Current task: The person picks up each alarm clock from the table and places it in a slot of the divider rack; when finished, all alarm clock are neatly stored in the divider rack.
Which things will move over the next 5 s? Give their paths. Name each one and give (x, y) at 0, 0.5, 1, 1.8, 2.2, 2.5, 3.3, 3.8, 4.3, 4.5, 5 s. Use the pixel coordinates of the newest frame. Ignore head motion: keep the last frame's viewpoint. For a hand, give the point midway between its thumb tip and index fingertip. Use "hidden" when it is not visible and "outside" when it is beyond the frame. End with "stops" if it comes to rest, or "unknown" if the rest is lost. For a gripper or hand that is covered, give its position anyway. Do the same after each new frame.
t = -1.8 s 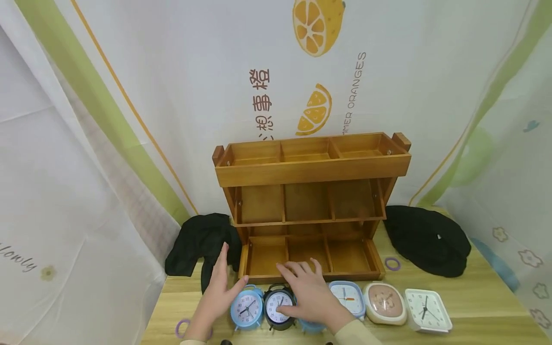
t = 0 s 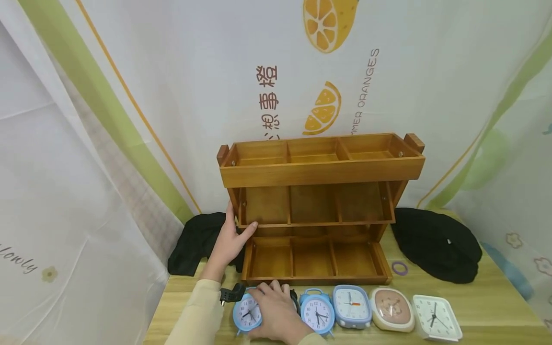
small round blue alarm clock: (248, 312) (247, 315) (246, 306) (256, 281) (263, 266) (266, 260) (270, 256) (270, 259) stops
right hand: (244, 317) (242, 319) (243, 308) (254, 283) (261, 268) (263, 262) (267, 258) stops

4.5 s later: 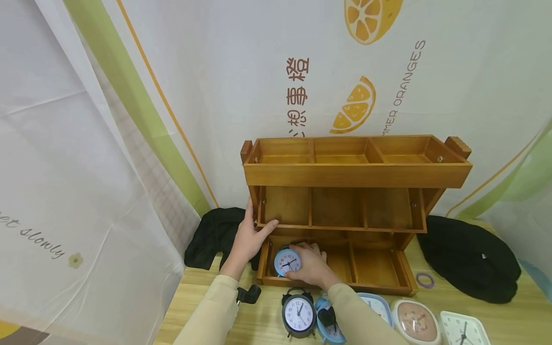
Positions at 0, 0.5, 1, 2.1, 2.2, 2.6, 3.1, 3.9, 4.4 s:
round black alarm clock: (298, 313) (298, 313) (298, 313) (298, 313) (299, 313) (299, 313) (298, 315) (299, 304) (306, 293)
right hand: (286, 263) (286, 261) (287, 270) (291, 311) (292, 315) (293, 319) (292, 320) (293, 309) (300, 298)

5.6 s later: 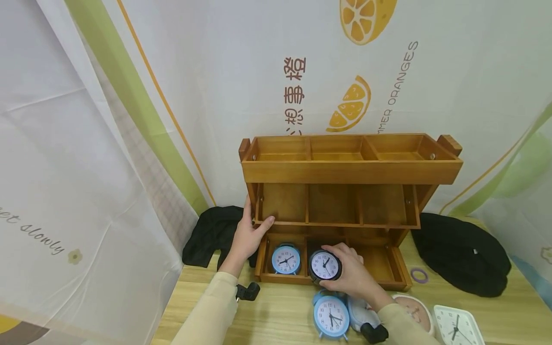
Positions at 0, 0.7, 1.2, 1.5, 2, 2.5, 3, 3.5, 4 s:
right hand: (320, 267) (326, 257) (326, 260) (325, 261) (325, 261) (326, 261) (326, 261) (327, 262) (323, 275)

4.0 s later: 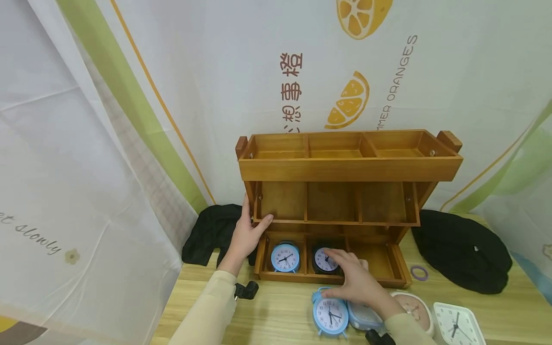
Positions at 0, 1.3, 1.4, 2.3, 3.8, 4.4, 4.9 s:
light blue twin-bell alarm clock: (330, 314) (329, 313) (329, 313) (330, 315) (344, 295) (364, 276) (373, 264)
right hand: (322, 273) (321, 317) (321, 319) (321, 319) (336, 297) (356, 278) (367, 265)

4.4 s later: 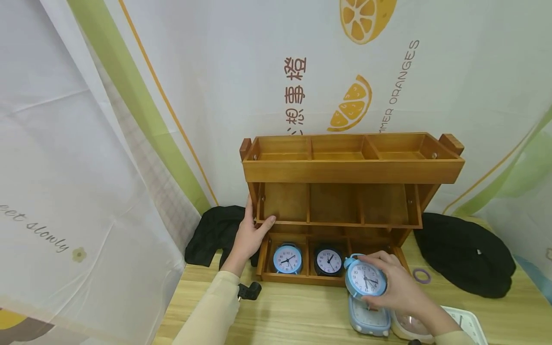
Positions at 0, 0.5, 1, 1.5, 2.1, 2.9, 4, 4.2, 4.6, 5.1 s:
light blue twin-bell alarm clock: (366, 278) (375, 266) (376, 259) (375, 259) (373, 262) stops
right hand: (358, 280) (369, 267) (371, 261) (370, 262) (369, 264) (368, 264) (368, 296) (366, 308) (366, 315) (364, 315)

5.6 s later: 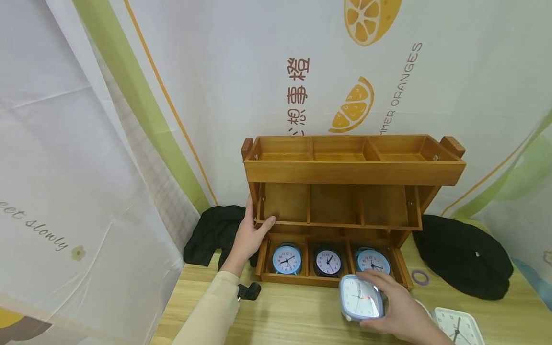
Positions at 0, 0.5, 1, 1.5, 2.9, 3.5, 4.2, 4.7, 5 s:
square pale blue alarm clock: (361, 298) (351, 274) (338, 255) (313, 223) (286, 201) stops
right hand: (357, 301) (348, 277) (337, 257) (312, 226) (282, 201) (281, 204) (301, 221) (333, 247) (352, 261)

